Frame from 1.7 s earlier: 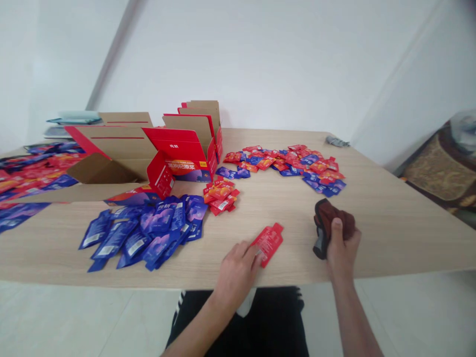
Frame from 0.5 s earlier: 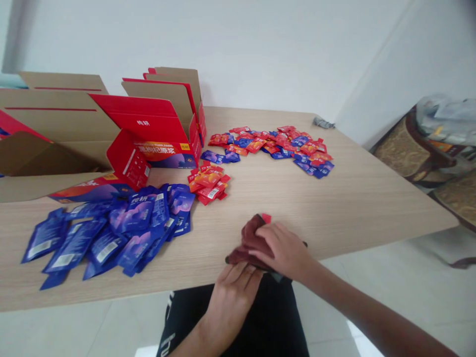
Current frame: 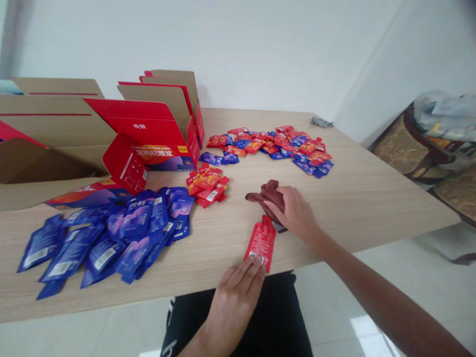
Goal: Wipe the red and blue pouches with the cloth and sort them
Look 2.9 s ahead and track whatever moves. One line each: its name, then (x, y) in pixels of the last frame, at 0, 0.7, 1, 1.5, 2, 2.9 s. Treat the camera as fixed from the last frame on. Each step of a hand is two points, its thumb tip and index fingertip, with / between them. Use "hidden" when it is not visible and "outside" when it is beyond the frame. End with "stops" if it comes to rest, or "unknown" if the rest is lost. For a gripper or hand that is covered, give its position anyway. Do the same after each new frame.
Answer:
dark brown cloth: (269, 201) (267, 201) (301, 199) (311, 215) (312, 215) (266, 224)
red pouch: (261, 244) (260, 243) (263, 242) (261, 246) (270, 231) (268, 245)
left hand: (258, 281)/(266, 270) (264, 283)/(267, 269) (266, 249)/(263, 240) (265, 221)/(262, 219) (265, 245)/(274, 250) (260, 284)/(272, 271)
right hand: (267, 207)/(272, 197) (269, 203)/(271, 194) (302, 198)/(313, 189) (314, 208)/(324, 206) (315, 208)/(325, 206) (265, 229)/(266, 219)

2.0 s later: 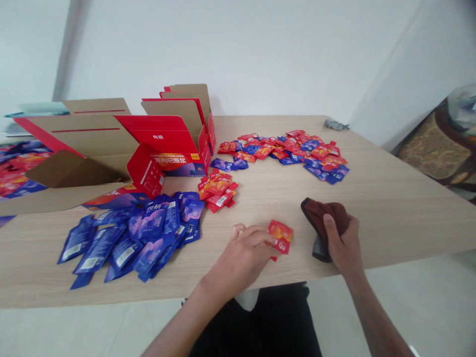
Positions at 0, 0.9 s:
dark brown cloth: (324, 223) (274, 231)
red pouch: (278, 239) (276, 253)
left hand: (273, 253)/(282, 259) (268, 293)/(280, 280)
right hand: (327, 216)/(339, 214) (273, 236)/(275, 225)

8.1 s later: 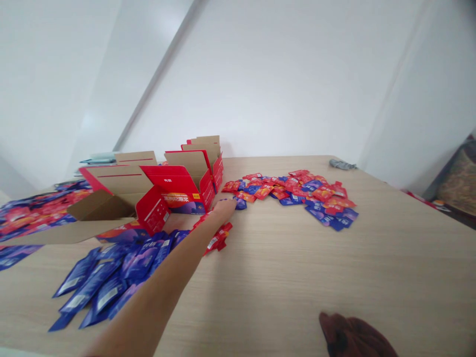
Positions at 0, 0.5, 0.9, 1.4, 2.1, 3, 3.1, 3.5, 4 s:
dark brown cloth: hidden outside outside outside (249, 293) (257, 257) (264, 243) (318, 275) (338, 322)
blue pouch: (233, 212) (259, 233) (258, 303) (254, 302) (249, 319) (252, 302) (250, 302) (254, 298) (255, 287)
left hand: (237, 209)/(234, 203) (252, 210)/(250, 216) (266, 271)/(262, 276) outside/(262, 333) outside outside outside/(261, 352) (282, 331)/(264, 287) (249, 303)/(251, 271)

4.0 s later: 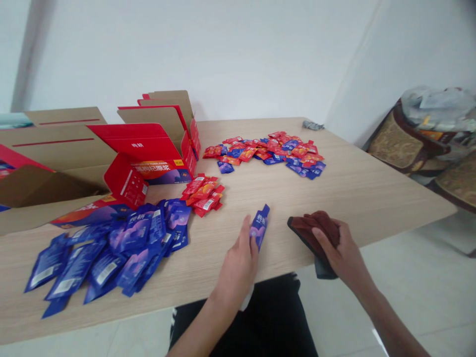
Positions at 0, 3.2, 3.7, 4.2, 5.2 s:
dark brown cloth: (316, 236) hidden hidden hidden (306, 219)
blue pouch: (259, 228) (111, 234) (113, 230) hidden hidden
left hand: (253, 241)/(252, 218) (115, 254)/(133, 234) (123, 242)/(138, 225) (142, 242)/(148, 223) (236, 162)/(232, 157)

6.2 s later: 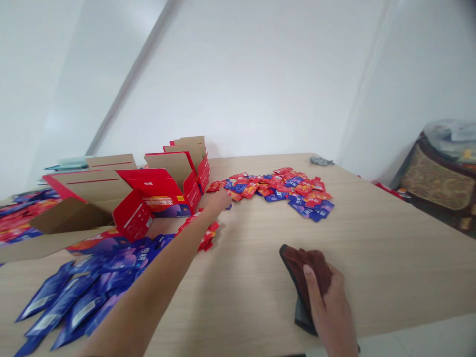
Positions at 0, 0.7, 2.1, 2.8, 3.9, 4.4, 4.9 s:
dark brown cloth: (306, 278) (312, 275) (247, 274) (249, 270) (313, 288) (313, 288) (295, 276)
blue pouch: (228, 205) (254, 292) (240, 305) (240, 301) (250, 299) (261, 287) (258, 292)
left hand: (234, 199)/(230, 195) (247, 307)/(255, 297) outside/(248, 344) outside/(248, 344) (262, 283)/(255, 264) (247, 313)/(251, 325) outside/(243, 339)
right hand: (310, 268)/(320, 264) (315, 268)/(329, 264) (243, 280)/(249, 264) (247, 275)/(251, 261) (313, 283)/(331, 277) (313, 282)/(330, 277) (291, 275)/(309, 263)

